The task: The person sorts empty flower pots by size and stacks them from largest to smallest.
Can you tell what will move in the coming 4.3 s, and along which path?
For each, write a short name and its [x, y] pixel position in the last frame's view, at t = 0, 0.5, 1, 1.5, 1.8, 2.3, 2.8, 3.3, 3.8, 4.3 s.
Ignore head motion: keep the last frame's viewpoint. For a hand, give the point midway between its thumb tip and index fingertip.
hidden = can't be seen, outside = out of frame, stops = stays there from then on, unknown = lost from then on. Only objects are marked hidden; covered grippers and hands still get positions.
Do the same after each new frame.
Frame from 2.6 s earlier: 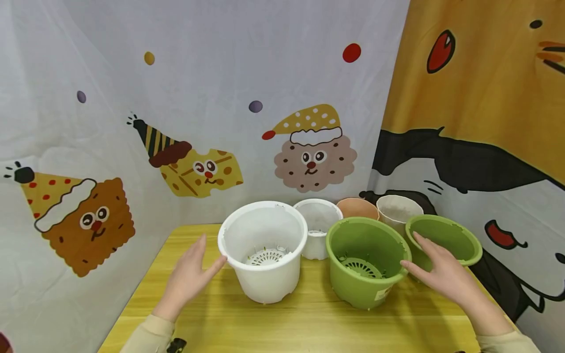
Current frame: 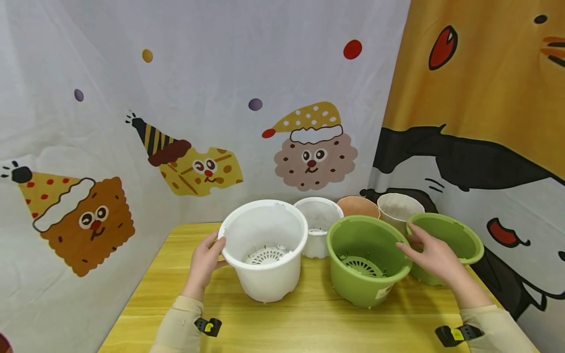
larger green plastic flower pot: [368, 259] [368, 259] [368, 259] [369, 260] [368, 260] [369, 259] [374, 261] [382, 249] [386, 233] [379, 225]
right hand: [406, 235] [403, 234] [399, 232] [402, 237] [402, 237] [404, 238] [410, 240] [422, 230] [430, 217] [425, 206]

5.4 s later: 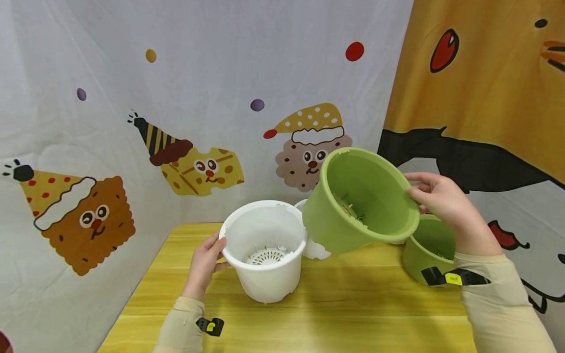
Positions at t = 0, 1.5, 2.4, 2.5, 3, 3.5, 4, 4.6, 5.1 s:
larger green plastic flower pot: [359, 200] [310, 188] [286, 198] [284, 201] [275, 211] [272, 218] [268, 223] [265, 228] [264, 229]
right hand: [407, 182] [352, 167] [325, 177] [322, 179] [312, 186] [308, 195] [302, 200] [298, 206] [298, 207]

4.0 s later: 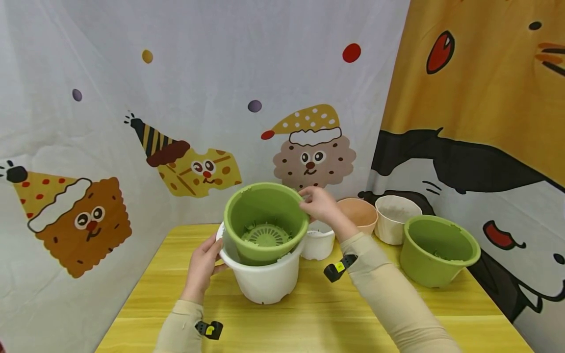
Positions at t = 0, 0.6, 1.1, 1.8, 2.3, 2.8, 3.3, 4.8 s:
larger green plastic flower pot: [266, 224] [263, 229] [261, 230] [260, 232] [259, 233] stops
right hand: [300, 201] [296, 206] [295, 208] [293, 211] [295, 213] [294, 212] [291, 208] [304, 208]

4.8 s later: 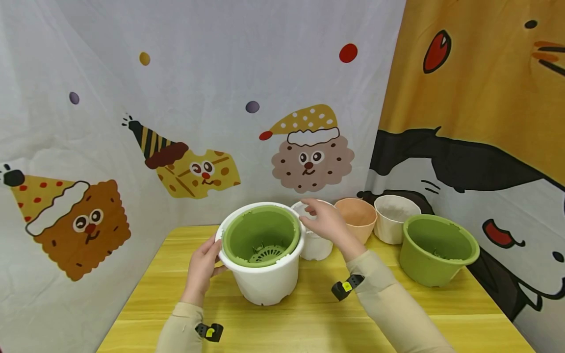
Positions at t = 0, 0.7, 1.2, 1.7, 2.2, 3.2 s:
right hand: [302, 209] [322, 216] [343, 219] [368, 223] [395, 226] [434, 234]

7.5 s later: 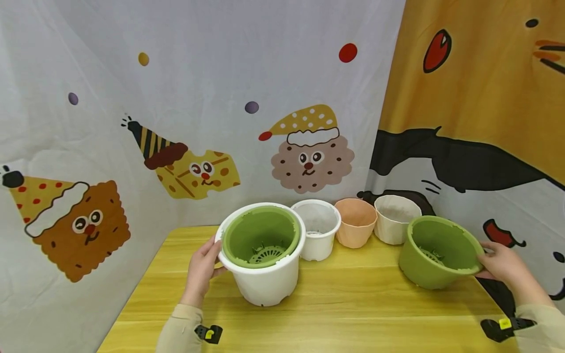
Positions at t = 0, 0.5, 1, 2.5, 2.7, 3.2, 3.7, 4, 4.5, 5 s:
smaller green plastic flower pot: hidden hidden hidden [406, 231] [404, 228] [397, 224] [385, 218] [377, 215] [366, 210] [357, 201]

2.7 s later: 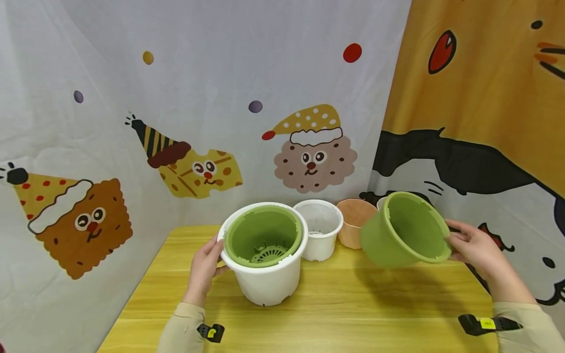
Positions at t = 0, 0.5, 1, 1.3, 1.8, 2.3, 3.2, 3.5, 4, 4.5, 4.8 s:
smaller green plastic flower pot: [407, 229] [400, 225] [388, 219] [379, 215] [369, 210] [360, 202] [335, 188] [326, 186] [313, 185] [300, 191] [294, 193]
right hand: [449, 228] [441, 222] [428, 216] [420, 211] [408, 204] [399, 194] [374, 181] [365, 179] [350, 177] [337, 180] [331, 182]

